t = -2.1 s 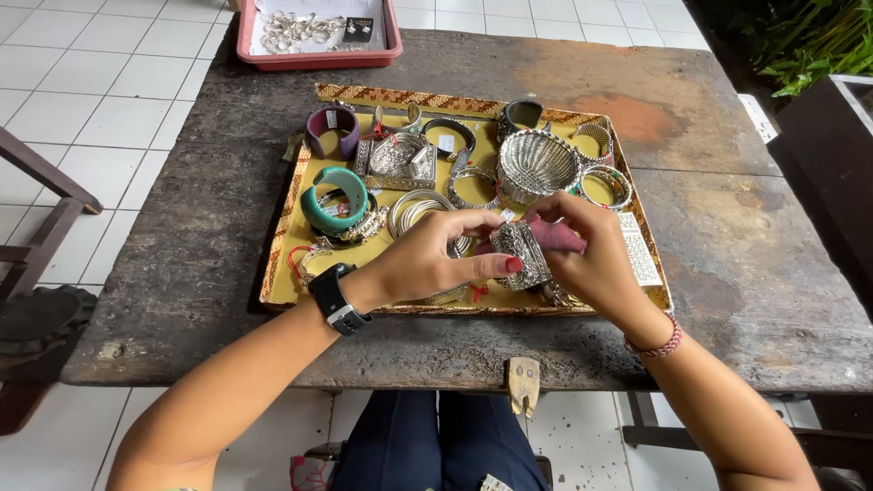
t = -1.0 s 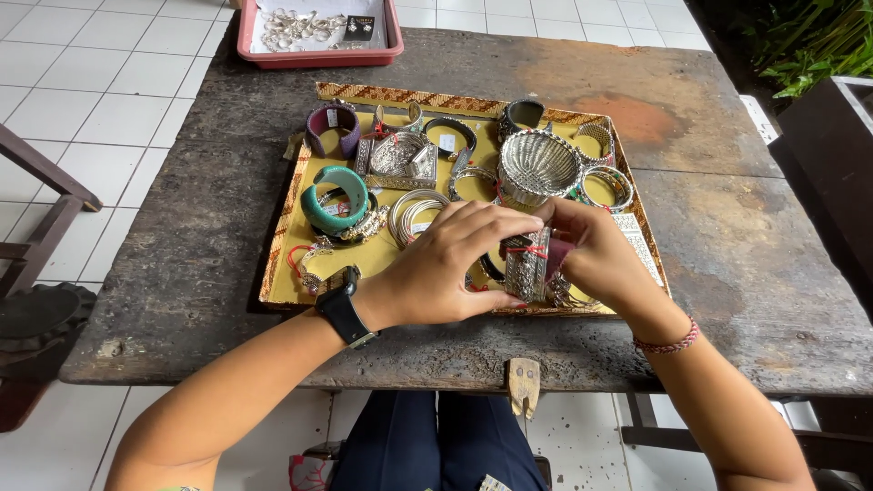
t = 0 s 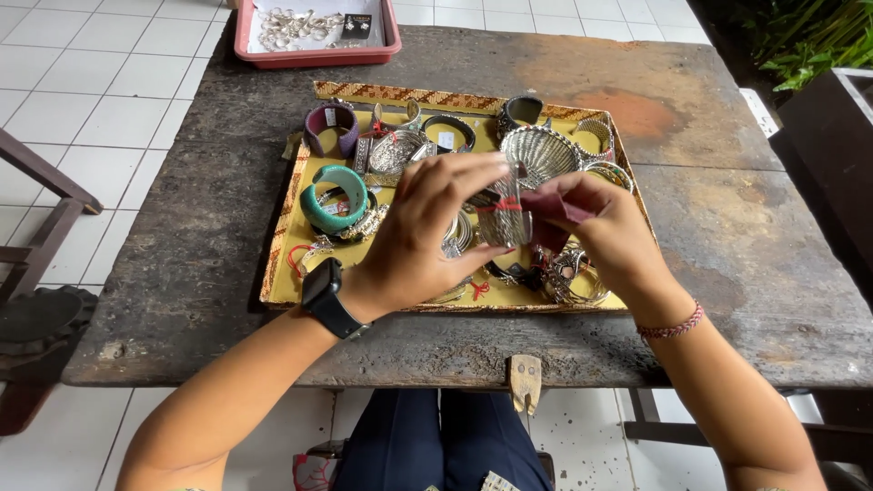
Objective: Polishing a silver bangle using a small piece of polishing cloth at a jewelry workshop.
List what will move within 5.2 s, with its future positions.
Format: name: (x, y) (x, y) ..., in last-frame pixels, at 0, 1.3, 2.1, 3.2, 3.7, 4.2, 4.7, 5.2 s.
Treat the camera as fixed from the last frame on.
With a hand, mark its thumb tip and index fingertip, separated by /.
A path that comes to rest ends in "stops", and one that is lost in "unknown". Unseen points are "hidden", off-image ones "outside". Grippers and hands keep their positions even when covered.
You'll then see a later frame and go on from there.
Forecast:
maroon polishing cloth: (551, 214) (534, 240) (533, 237) (527, 239) (530, 249) (531, 244) (530, 260) (530, 274)
left hand: (507, 248)/(509, 170) (484, 240)/(505, 172) (477, 236)/(506, 177) (503, 252)/(504, 178) (502, 234)/(480, 182) (501, 256)/(505, 177) (504, 237)/(493, 174) (494, 215)/(507, 191)
right hand: (539, 212)/(536, 201) (517, 226)/(548, 176) (523, 218)/(542, 193) (523, 226)/(520, 233) (516, 237)/(516, 243) (524, 230)/(524, 237) (522, 239)/(523, 243) (522, 249)/(526, 250)

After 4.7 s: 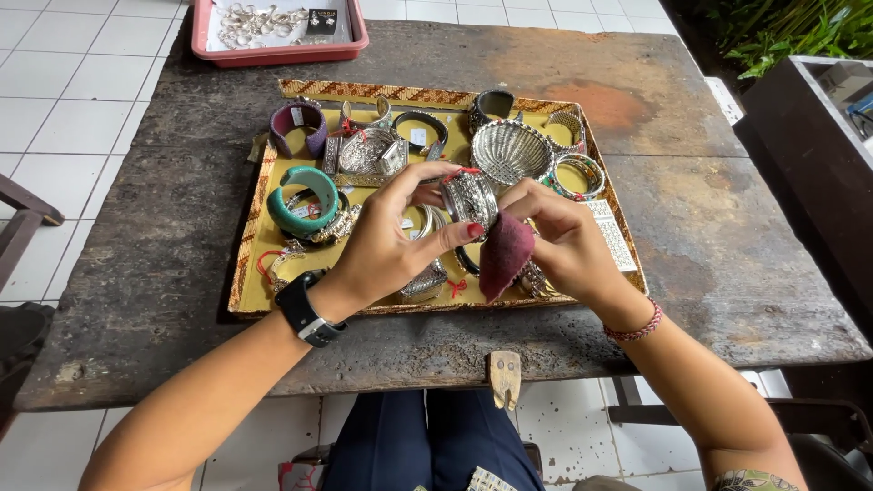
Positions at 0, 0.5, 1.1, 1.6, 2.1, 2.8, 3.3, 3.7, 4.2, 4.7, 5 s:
wide ornate silver bangle with red thread: (471, 203) (474, 209) (468, 203) (477, 216) (477, 210) (455, 182) (476, 210) (480, 209) (485, 233) (484, 231) (484, 243)
maroon polishing cloth: (505, 254) (505, 267) (510, 246) (511, 242) (513, 250) (501, 237) (525, 217) (523, 221) (526, 241) (528, 245) (539, 227)
left hand: (476, 232)/(463, 167) (464, 210)/(479, 184) (459, 221)/(460, 174) (482, 250)/(470, 168) (482, 244)/(465, 165) (461, 221)/(446, 138) (469, 239)/(494, 190) (465, 233)/(495, 222) (467, 245)/(497, 258) (463, 240)/(496, 264) (483, 258)/(504, 285)
right hand: (495, 233)/(497, 236) (495, 242)/(500, 244) (516, 220)/(510, 215) (506, 225)/(501, 230) (507, 232)/(502, 233) (509, 212)/(509, 217) (531, 200)/(520, 203) (525, 205)/(515, 209) (530, 213)/(519, 231) (529, 222)/(519, 231) (528, 215)/(510, 223)

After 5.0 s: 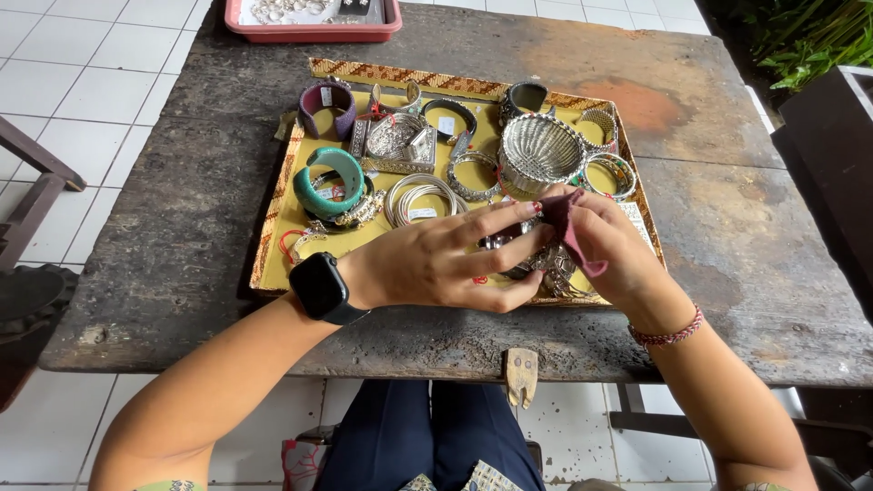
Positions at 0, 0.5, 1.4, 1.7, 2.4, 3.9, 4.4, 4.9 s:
maroon polishing cloth: (570, 228) (569, 233) (556, 231) (552, 239) (545, 241) (539, 241) (538, 238) (543, 216)
left hand: (511, 256)/(533, 286) (515, 255)/(523, 280) (505, 244)/(531, 285) (511, 248)/(528, 282) (512, 266)/(508, 280) (497, 252)/(507, 275) (500, 243)/(521, 269) (490, 240)/(521, 270)
right hand: (560, 215)/(539, 222) (568, 215)/(541, 222) (571, 210)/(546, 207) (569, 207)/(547, 205) (565, 220)/(543, 211) (553, 230)/(537, 209) (544, 233)/(531, 208) (551, 209)/(534, 206)

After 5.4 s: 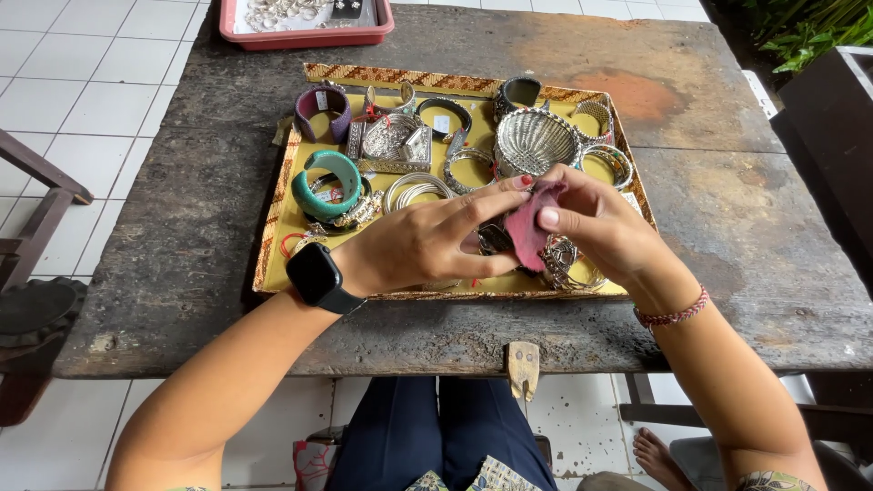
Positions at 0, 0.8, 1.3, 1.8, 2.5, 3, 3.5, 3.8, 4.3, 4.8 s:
wide ornate silver bangle with red thread: (496, 235) (527, 226) (519, 192) (496, 143) (497, 165) (492, 171) (486, 173) hidden hidden hidden
maroon polishing cloth: (532, 225) (545, 173) (549, 152) (523, 109) (512, 127) (517, 138) (514, 142) (502, 155) (505, 146) (503, 154)
left hand: (486, 233)/(508, 255) (484, 216)/(535, 236) (482, 193)/(530, 193) (493, 162)/(502, 127) (479, 195)/(487, 163) (469, 157)/(489, 153) (469, 153)/(486, 147) (471, 148)/(502, 126) (466, 144)/(498, 125) (469, 144)/(496, 120)
right hand: (543, 215)/(530, 203) (557, 186)/(526, 182) (540, 179)/(521, 184) (526, 114)/(514, 119) (516, 137)/(506, 147) (517, 143)/(506, 150) (517, 144)/(503, 143) (506, 161)/(493, 138) (511, 154)/(500, 139) (506, 163)/(496, 134)

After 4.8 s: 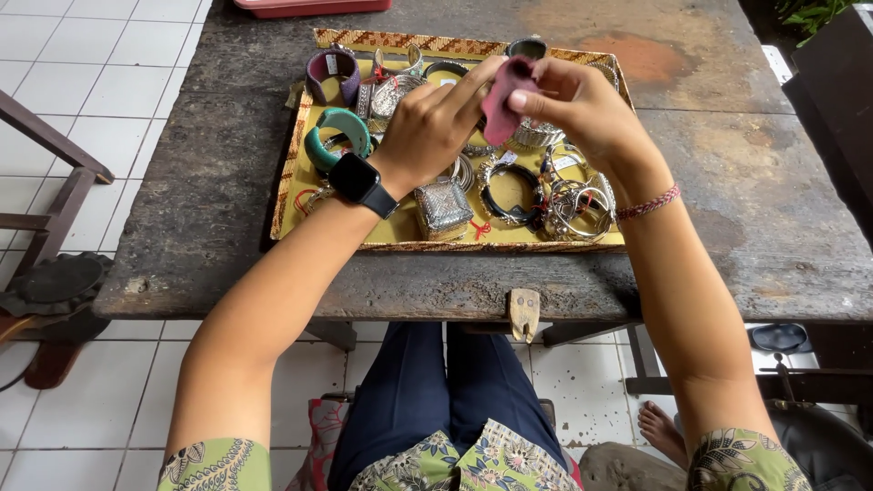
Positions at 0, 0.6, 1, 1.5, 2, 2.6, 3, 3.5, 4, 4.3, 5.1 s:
maroon polishing cloth: (506, 100) (506, 100) (504, 100) (505, 105) (506, 96) (564, 49) (578, 67) (566, 80) (531, 105) stops
left hand: (475, 97)/(500, 68) (468, 98)/(500, 75) (479, 100)/(503, 72) (465, 100)/(505, 75) (470, 107)/(506, 78) (489, 133)/(487, 66) (499, 131)/(480, 63) (473, 97)/(458, 56) (485, 98)/(489, 62) (493, 121)/(501, 88) (498, 130)/(508, 73)
right hand: (509, 106)/(500, 83) (509, 103)/(505, 96) (501, 107)/(503, 95) (502, 108)/(502, 93) (511, 98)/(505, 100) (568, 56)/(567, 30) (586, 58)/(568, 44) (566, 59)/(534, 56) (507, 96)/(509, 76) (511, 84)/(520, 100) (513, 90)/(522, 92)

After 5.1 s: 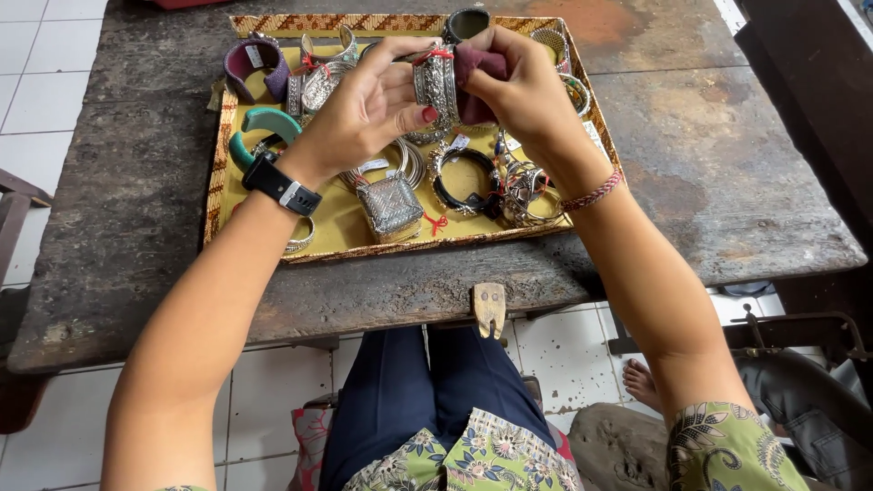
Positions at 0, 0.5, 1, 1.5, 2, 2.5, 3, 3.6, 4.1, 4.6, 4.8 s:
wide ornate silver bangle with red thread: (436, 89) (431, 84) (424, 81) (427, 85) (432, 84) (434, 103) (443, 107) stops
maroon polishing cloth: (476, 78) (472, 77) (465, 76) (462, 78) (467, 74) (473, 90) (471, 91) (472, 92) (472, 85) (469, 86) (472, 95)
left hand: (434, 116)/(438, 50) (429, 108)/(438, 53) (403, 83)/(431, 47) (402, 89)/(425, 54) (413, 95)/(427, 50) (428, 125)/(438, 70) (440, 144)/(445, 68) (438, 148)/(438, 61) (442, 147)/(437, 56) (446, 142)/(439, 54) (449, 148)/(442, 60)
right hand: (449, 68)/(460, 70) (447, 61)/(463, 73) (458, 64)/(484, 90) (454, 62)/(497, 95) (444, 57)/(471, 90) (460, 83)/(466, 87) (455, 74)/(470, 85) (461, 77)/(471, 84) (453, 71)/(470, 79) (452, 67)/(461, 70) (473, 87)/(468, 74)

